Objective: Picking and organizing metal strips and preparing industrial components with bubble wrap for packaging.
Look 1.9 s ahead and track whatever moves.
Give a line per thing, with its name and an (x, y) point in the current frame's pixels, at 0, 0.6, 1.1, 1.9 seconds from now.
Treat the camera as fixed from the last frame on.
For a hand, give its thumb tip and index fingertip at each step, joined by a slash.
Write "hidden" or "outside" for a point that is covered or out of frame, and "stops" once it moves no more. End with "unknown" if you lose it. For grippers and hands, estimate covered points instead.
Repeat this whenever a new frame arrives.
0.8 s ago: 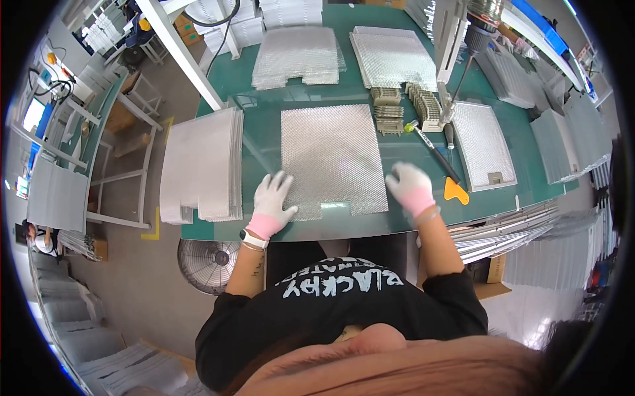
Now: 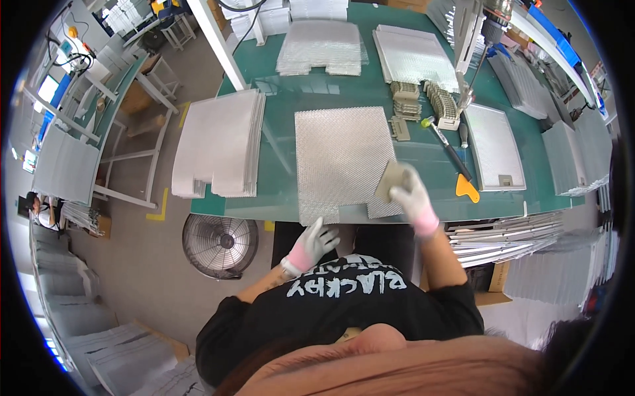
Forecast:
small gray-beige latch plate: (391, 181) (360, 232) (353, 247) (359, 233)
left hand: (320, 222)/(329, 223) (328, 227)/(338, 227) (299, 225)/(305, 223) (331, 226)/(340, 224)
right hand: (394, 186)/(393, 167) (367, 230)/(358, 223) (352, 249)/(357, 229) (367, 233)/(359, 227)

